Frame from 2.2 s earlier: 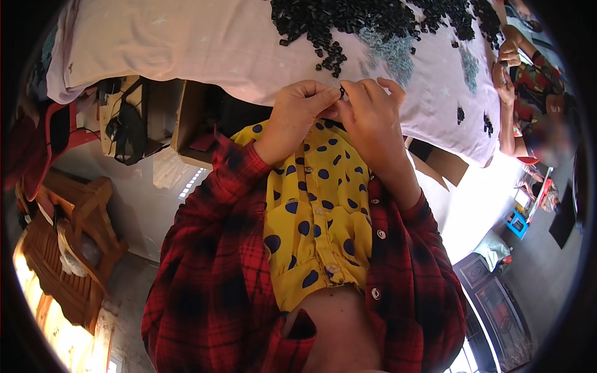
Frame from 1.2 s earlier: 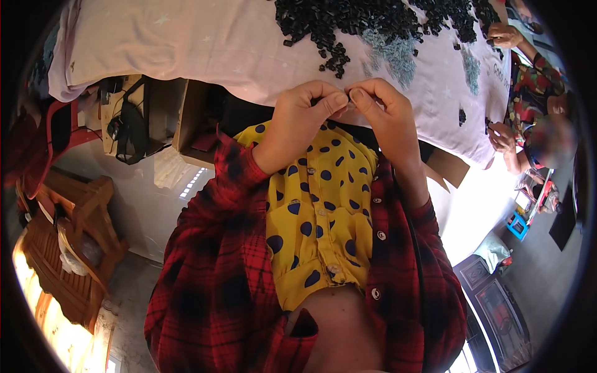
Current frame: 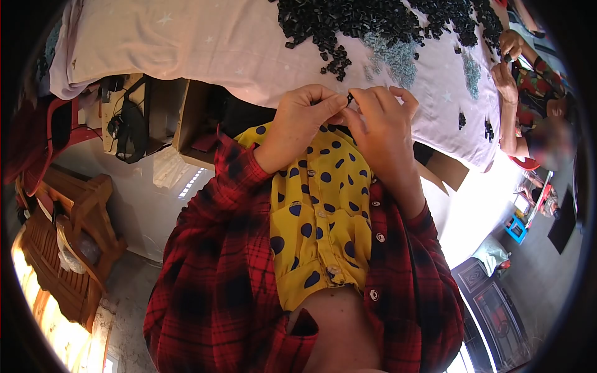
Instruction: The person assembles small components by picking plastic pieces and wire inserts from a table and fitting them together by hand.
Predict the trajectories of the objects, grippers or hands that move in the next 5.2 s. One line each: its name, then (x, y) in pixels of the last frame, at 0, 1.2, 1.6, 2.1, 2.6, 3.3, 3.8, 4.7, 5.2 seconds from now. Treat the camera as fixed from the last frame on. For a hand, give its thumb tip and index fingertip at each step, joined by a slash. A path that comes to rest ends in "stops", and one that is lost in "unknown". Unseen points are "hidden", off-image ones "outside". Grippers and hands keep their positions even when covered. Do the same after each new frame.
small black plastic piece: (349, 97) (335, 82) (314, 87) (322, 92) (322, 92) (320, 93) (324, 92) (335, 100) (338, 97)
left hand: (341, 99)/(344, 106) (329, 83)/(338, 92) (306, 85)/(313, 87) (312, 88)/(323, 95) (312, 89)/(322, 93) (309, 90)/(319, 92) (313, 90)/(325, 94) (327, 97)/(334, 103) (329, 94)/(337, 104)
right hand: (347, 110)/(353, 100) (340, 89)/(342, 85) (326, 63)/(324, 57) (376, 70)/(374, 63) (352, 94)/(343, 84) (346, 88)/(343, 79) (337, 84)/(335, 77) (342, 99)/(343, 97) (345, 104)/(345, 98)

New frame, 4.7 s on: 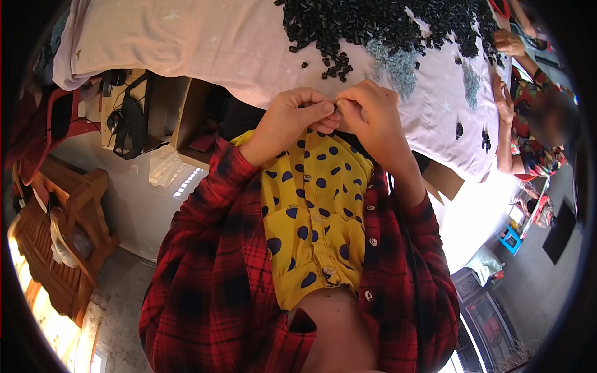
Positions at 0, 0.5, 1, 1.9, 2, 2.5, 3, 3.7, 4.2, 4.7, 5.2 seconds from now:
small black plastic piece: (335, 105) (339, 102) (342, 103) (345, 105) (345, 106) (343, 102) (342, 99) (330, 90) hidden hidden hidden
left hand: (327, 103)/(334, 108) (330, 99)/(337, 109) (333, 98)/(339, 108) (338, 99)/(341, 112) (337, 99)/(340, 113) (335, 93)/(346, 106) (325, 86)/(342, 99) (324, 85)/(335, 88) (289, 43)/(288, 48) (293, 52)/(289, 46) (295, 55)/(282, 49)
right hand: (342, 105)/(343, 103) (345, 110)/(345, 104) (341, 112)/(347, 105) (346, 114)/(348, 101) (344, 114)/(346, 104) (344, 109)/(347, 96) (346, 108)/(346, 95) (349, 105)/(351, 86) (366, 106)/(360, 95) (384, 104)/(381, 91) (385, 97)/(388, 93)

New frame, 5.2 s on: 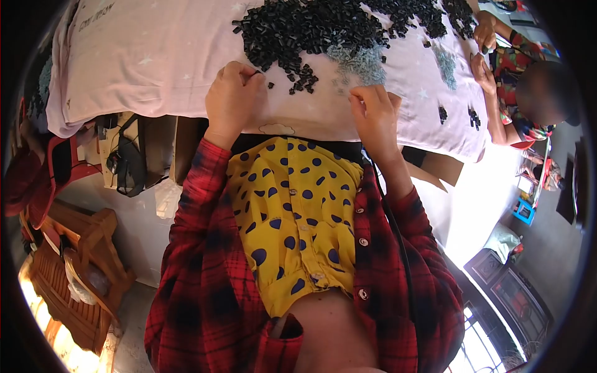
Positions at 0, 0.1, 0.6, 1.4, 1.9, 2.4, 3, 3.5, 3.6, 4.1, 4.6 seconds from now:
small black plastic piece: (257, 73) (258, 73) (257, 75) (303, 114) (309, 115) (310, 112) (313, 112) (308, 110) stops
left hand: (260, 77)/(247, 75) (260, 78)/(247, 75) (260, 78)/(249, 75) (290, 107)/(306, 108) (298, 110)/(313, 106) (301, 109)/(312, 106) (302, 110)/(312, 111) (298, 109)/(308, 109) (296, 109)/(306, 109) unknown
right hand: (354, 99)/(355, 94) (348, 99)/(350, 95) (341, 102)/(344, 98) (331, 105)/(325, 97) (324, 106)/(321, 103) (323, 108)/(322, 105) (320, 113)/(314, 106) (321, 104)/(320, 93) (322, 95)/(322, 89) (309, 95)/(310, 92) (315, 102)/(309, 95)

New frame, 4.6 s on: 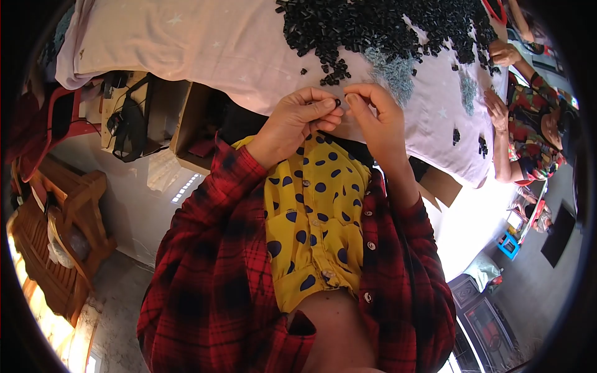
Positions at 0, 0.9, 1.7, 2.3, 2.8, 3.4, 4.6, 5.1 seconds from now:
small black plastic piece: (337, 103) (339, 105) (341, 109) (341, 108) (342, 110) (344, 111) (345, 108) (311, 75)
left hand: (326, 100)/(335, 101) (331, 103)/(335, 104) (332, 107)/(337, 111) (332, 106)/(337, 109) (335, 107)/(339, 111) (335, 110)/(339, 114) (336, 99)/(345, 112) (297, 70)/(319, 69)
right hand: (351, 97)/(345, 90) (347, 101)/(344, 95) (347, 110)/(346, 108) (339, 117)/(347, 113) (349, 111)/(347, 109) (341, 123)/(349, 117) (343, 113)/(347, 103) (355, 106)/(350, 94)

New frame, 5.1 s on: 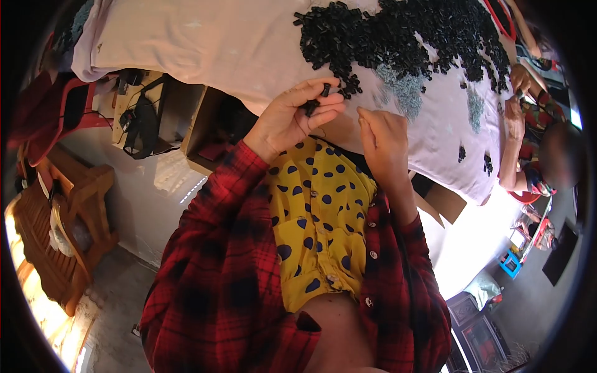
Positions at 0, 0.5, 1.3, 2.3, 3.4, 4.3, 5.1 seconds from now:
small black plastic piece: (326, 90) (261, 96) hidden hidden hidden hidden hidden
pile of black plastic pieces: (336, 37) (336, 37) (336, 37) (362, 33) (346, 37) (353, 40) (355, 34)
left hand: (313, 84)/(333, 84) (254, 75)/(273, 85) (200, 107)/(202, 107) (343, 51)/(352, 43) (321, 21)/(319, 10) (319, 24)/(324, 14) (348, 58)/(356, 49)
right hand: (365, 121)/(361, 110) (359, 128)/(354, 118) (360, 130)/(356, 123) (359, 124)/(356, 120) (350, 42)/(347, 33) (383, 80)/(375, 70) (386, 120)/(380, 108)

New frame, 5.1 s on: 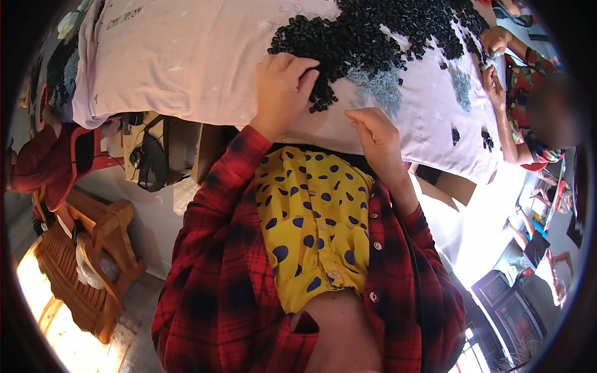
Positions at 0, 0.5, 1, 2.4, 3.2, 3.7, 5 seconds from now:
left hand: (312, 73)/(316, 64) (327, 75)/(325, 69) (340, 120)/(341, 115) (347, 128)/(350, 122) (358, 118)/(358, 113) (345, 131)/(346, 127) (323, 127)/(330, 124)
right hand: (361, 124)/(351, 114) (372, 128)/(365, 119) (363, 117)/(364, 111) (359, 124)/(356, 131) (376, 123)/(375, 118) (380, 117)/(382, 117) (342, 123)/(345, 122)

